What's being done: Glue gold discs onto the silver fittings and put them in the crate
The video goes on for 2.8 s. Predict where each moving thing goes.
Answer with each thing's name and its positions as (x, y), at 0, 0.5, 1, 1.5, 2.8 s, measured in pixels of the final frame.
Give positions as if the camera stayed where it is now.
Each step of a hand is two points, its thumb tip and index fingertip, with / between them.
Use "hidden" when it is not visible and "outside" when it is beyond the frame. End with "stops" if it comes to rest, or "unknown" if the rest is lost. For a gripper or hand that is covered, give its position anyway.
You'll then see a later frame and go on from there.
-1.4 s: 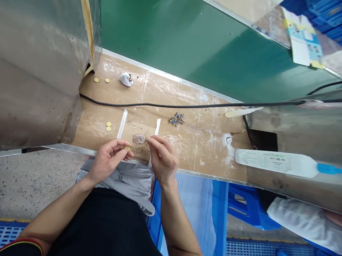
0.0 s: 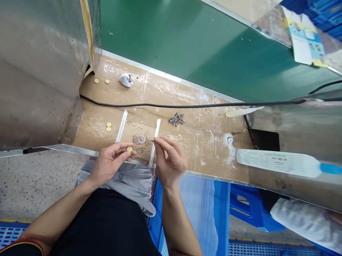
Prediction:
gold disc: (129, 149) (135, 154) (136, 154) hidden (140, 166)
small silver fitting: (151, 140) (139, 156) (139, 156) (137, 157) (142, 169)
left hand: (132, 152)/(134, 144) (135, 157)/(140, 147) (136, 158)/(142, 149) (136, 160)/(144, 152) (136, 164)/(149, 152)
right hand: (157, 144)/(153, 139) (144, 156)/(142, 153) (144, 158)/(141, 154) (145, 161)/(140, 157) (144, 163)/(143, 161)

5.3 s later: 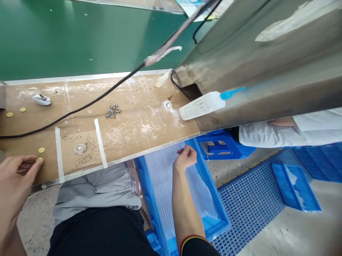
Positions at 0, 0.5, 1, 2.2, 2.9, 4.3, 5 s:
small silver fitting: hidden hidden (117, 124) hidden (110, 137) (76, 153) (77, 151)
right hand: (189, 144)/(184, 145) (116, 119)/(114, 118) (121, 123)/(117, 123) (119, 128)/(117, 130) (113, 138)/(110, 139) (85, 153)/(75, 154) (85, 151)/(75, 152)

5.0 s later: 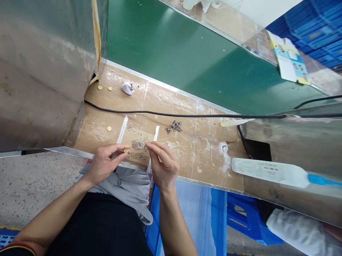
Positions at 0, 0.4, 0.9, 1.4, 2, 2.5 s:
gold disc: (126, 151) (126, 151) (126, 152) (134, 157) (135, 158) hidden
small silver fitting: (144, 144) (145, 144) (149, 149) (139, 158) (138, 158) (136, 160)
left hand: (128, 154)/(131, 147) (128, 154)/(130, 148) (128, 154)/(131, 149) (135, 161)/(141, 152) stops
right hand: (151, 148)/(145, 145) (151, 147)/(146, 144) (153, 151)/(152, 148) (143, 160)/(142, 158) (142, 161)/(141, 159) (142, 165)/(140, 163)

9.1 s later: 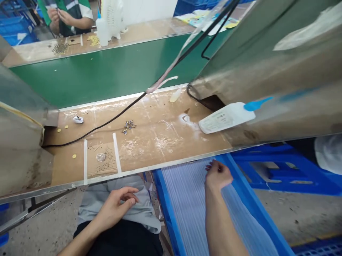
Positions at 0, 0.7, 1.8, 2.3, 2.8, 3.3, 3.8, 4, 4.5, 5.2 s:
gold disc: (74, 156) (74, 156) hidden hidden hidden (92, 167) stops
small silver fitting: hidden hidden hidden hidden hidden (112, 158) (101, 159) stops
left hand: (135, 198)/(139, 192) (75, 174)/(78, 171) (79, 163)/(81, 161) (81, 165)/(80, 166) (84, 169)/(92, 166) (92, 169)/(95, 164) stops
right hand: (220, 158)/(212, 161) (124, 133)/(120, 134) unknown

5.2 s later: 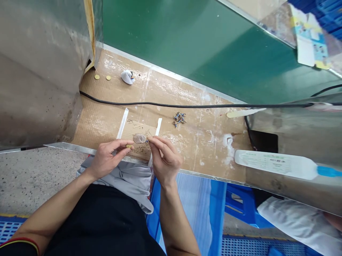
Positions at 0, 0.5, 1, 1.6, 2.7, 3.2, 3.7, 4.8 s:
gold disc: (129, 146) (129, 146) (130, 146) (129, 146) (134, 150) (136, 152) (137, 154) hidden
small silver fitting: (147, 139) (148, 139) (146, 138) (150, 135) (140, 152) (141, 153) (141, 155) (137, 162)
left hand: (131, 149)/(134, 143) (131, 149)/(134, 143) (131, 149)/(135, 144) (131, 149)/(134, 143) (136, 153)/(140, 145) (137, 156)/(144, 146) (136, 158)/(144, 149) (134, 160)/(143, 156)
right hand: (152, 143)/(147, 138) (153, 143)/(147, 138) (152, 142)/(146, 138) (154, 139)/(150, 135) (146, 155)/(145, 151) (145, 156)/(144, 152) (145, 158)/(144, 155) (141, 168)/(142, 167)

